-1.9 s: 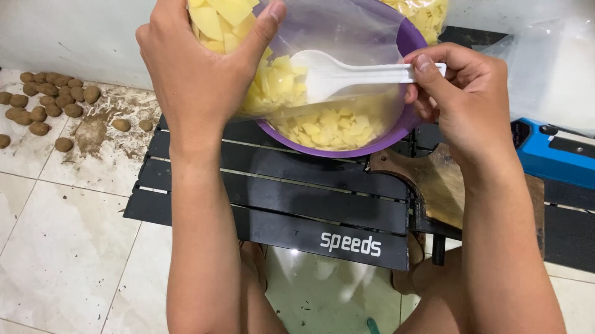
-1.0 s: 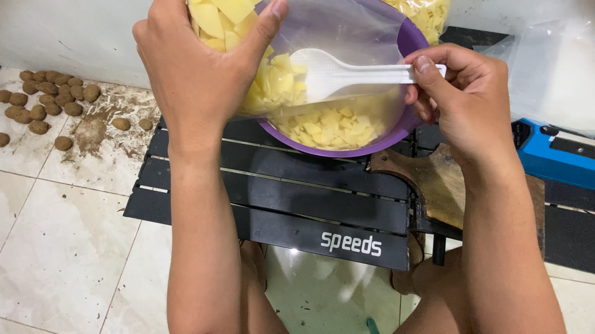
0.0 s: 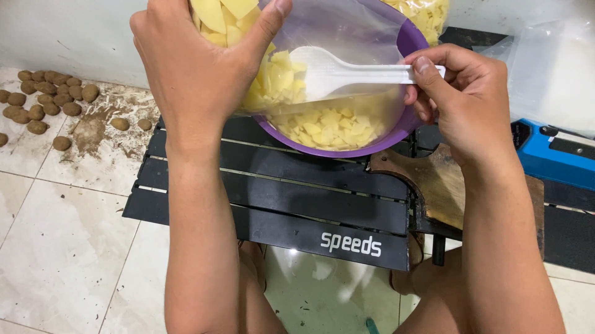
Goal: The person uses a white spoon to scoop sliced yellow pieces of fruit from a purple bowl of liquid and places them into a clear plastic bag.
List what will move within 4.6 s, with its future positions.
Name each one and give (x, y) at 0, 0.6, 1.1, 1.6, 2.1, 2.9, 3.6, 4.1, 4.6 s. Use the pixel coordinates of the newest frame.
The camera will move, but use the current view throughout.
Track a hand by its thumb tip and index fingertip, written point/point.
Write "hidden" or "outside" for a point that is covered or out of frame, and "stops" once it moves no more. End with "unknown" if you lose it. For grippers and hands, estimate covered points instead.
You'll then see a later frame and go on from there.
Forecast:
open clear plastic bag with yellow slices: (288, 53) (288, 54) (288, 54) (288, 54) (288, 53) (287, 53) (287, 52) (287, 52) (261, 76)
left hand: outside/(222, 3) outside/(229, 11) outside/(226, 6) outside/(227, 3) outside/(226, 6) outside/(220, 1) outside outside (185, 60)/(178, 58)
right hand: (413, 62)/(402, 64) (413, 61)/(401, 64) (411, 62)/(401, 65) (411, 62)/(400, 66) (412, 62)/(402, 65) (411, 62)/(399, 65) (411, 64)/(399, 66) (410, 65)/(398, 66) (435, 45)/(418, 52)

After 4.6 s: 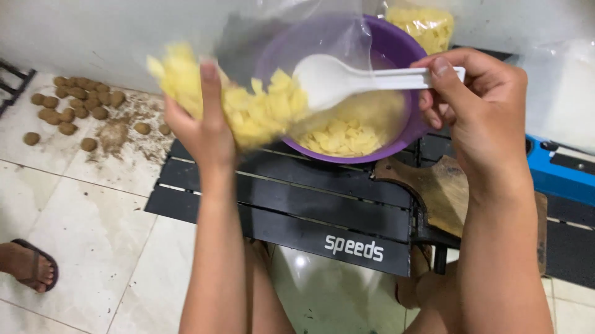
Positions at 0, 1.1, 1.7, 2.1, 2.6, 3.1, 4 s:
white plastic spoon: (364, 81) (260, 108) (278, 106) (277, 122) (456, 4) (444, 40) (424, 103)
open clear plastic bag with yellow slices: (274, 85) (269, 136) (283, 132) (280, 129) (226, 125) (220, 129) (217, 128)
left hand: (209, 71)/(201, 69) (211, 179)/(246, 137) (227, 187)/(252, 145) (240, 173)/(265, 143) (193, 182)/(231, 134) (222, 171)/(252, 146) (208, 167)/(264, 131)
right hand: (430, 61)/(415, 67) (270, 58)/(271, 67) (282, 51)/(293, 73) (289, 51)/(286, 62) outside (409, 87)/(408, 81) (458, 106)/(455, 92)

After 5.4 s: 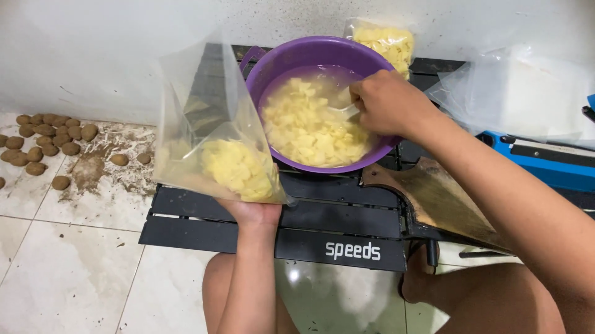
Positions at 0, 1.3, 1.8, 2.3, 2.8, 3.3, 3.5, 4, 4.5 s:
white plastic spoon: (350, 109) (371, 129) (366, 132) (377, 121) (365, 133) (361, 137) (356, 145) (351, 146) (404, 105)
open clear plastic bag with yellow slices: (216, 130) (241, 125) (243, 130) (249, 129) (247, 131) (251, 132) (255, 132) (248, 135) (280, 153)
left hand: (188, 180)/(224, 137) (203, 173)/(226, 137) (198, 174)/(225, 143) (205, 171)/(224, 139) (205, 172)/(224, 141) (195, 186)/(223, 142) (201, 196)/(226, 146) (249, 194)/(248, 154) (228, 194)/(253, 161)
right hand: (364, 109)/(364, 108) (402, 118)/(397, 128) (400, 118)/(392, 127) (417, 107)/(410, 113) (403, 117)/(396, 119) (398, 122)/(392, 124) (390, 130)/(385, 129) (390, 131)/(381, 134) (464, 90)/(447, 100)

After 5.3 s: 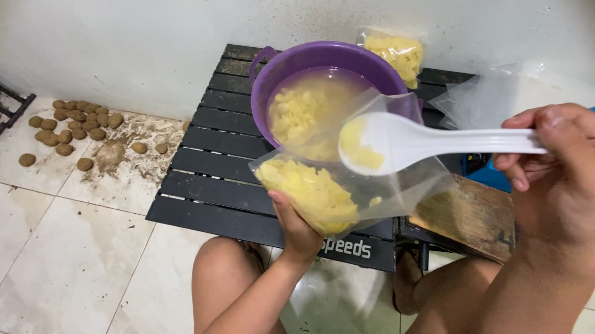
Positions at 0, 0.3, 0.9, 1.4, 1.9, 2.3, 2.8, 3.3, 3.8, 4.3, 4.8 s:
white plastic spoon: (433, 142) (440, 157) (444, 186) (454, 183) (454, 191) (464, 224) (452, 236) (435, 223) (438, 174) (402, 165) (484, 42)
open clear plastic bag with yellow slices: (344, 174) (377, 180) (405, 215) (406, 212) (406, 214) (414, 224) (420, 228) (421, 228) (394, 209) (352, 178) (275, 128)
left hand: (270, 196)/(299, 164) (292, 196)/(330, 169) (331, 206)/(383, 203) (330, 211)/(392, 206) (338, 207)/(390, 210) (341, 205)/(389, 209) (346, 206)/(395, 219) (340, 210)/(380, 200) (320, 213)/(331, 185) (291, 192)/(297, 172) (212, 164)/(230, 142)
right hand: (554, 119)/(535, 115) (531, 121)/(510, 127) (482, 153)/(478, 159) (507, 158)/(497, 162) (518, 165)/(502, 172) (520, 178)/(503, 186) (496, 210)/(486, 213) (492, 194)/(478, 198) (518, 139)/(496, 144) (460, 146)/(448, 151) (519, 107)/(500, 98)

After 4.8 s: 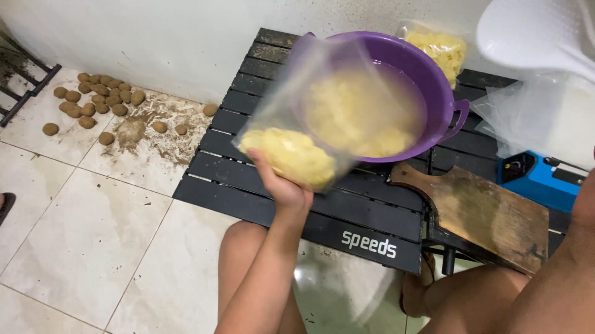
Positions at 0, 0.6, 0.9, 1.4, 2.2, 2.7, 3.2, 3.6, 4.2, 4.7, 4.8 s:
white plastic spoon: (553, 45) (395, 89) (371, 81) (364, 106) (410, 125) (407, 130) (400, 126) (395, 130) (379, 137) stops
open clear plastic bag with yellow slices: (314, 119) (272, 97) (272, 94) (271, 94) (269, 99) (262, 102) (274, 110) (277, 113) stops
left hand: (251, 151)/(265, 130) (235, 142)/(255, 115) (235, 139)/(254, 113) (228, 132)/(243, 115) (237, 137)/(256, 114) (236, 139)/(248, 111) (235, 140)/(252, 118) (236, 143)/(257, 122) (241, 140)/(262, 122) (243, 137)/(267, 121) (243, 136)/(267, 120)
right hand: (586, 117)/(561, 106) (423, 89)/(419, 85) (381, 87)/(394, 83) (383, 104)/(382, 109) (434, 128)/(433, 123) (429, 127)/(424, 124) (434, 120)/(423, 122) (427, 126)/(416, 128) (406, 132)/(395, 137) (413, 129)/(401, 136) (415, 129)/(403, 137)

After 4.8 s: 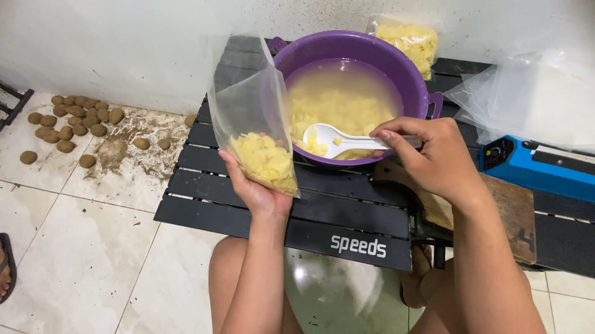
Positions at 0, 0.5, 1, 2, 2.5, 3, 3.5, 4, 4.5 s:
white plastic spoon: (355, 142) (368, 126) (359, 147) (463, 88) (430, 177) (447, 182) (461, 175) (458, 180) (486, 188)
open clear plastic bag with yellow slices: (254, 124) (255, 121) (260, 123) (308, 156) (372, 204) (409, 216) (420, 208) (418, 203) (433, 199)
left hand: (215, 151)/(241, 130) (218, 159)/(239, 134) (219, 161)/(244, 137) (256, 180)/(282, 165) (297, 197)/(337, 176) (348, 205)/(400, 205) (356, 201)/(406, 197) (340, 203)/(395, 197) (378, 214)/(384, 186)
right hand: (387, 128)/(375, 137) (406, 120)/(396, 118) (394, 141)/(381, 133) (560, 79)/(535, 80) (461, 164)/(457, 159) (443, 190)/(446, 173) (473, 166)/(475, 160) (478, 179)/(473, 170) (535, 171)/(512, 171)

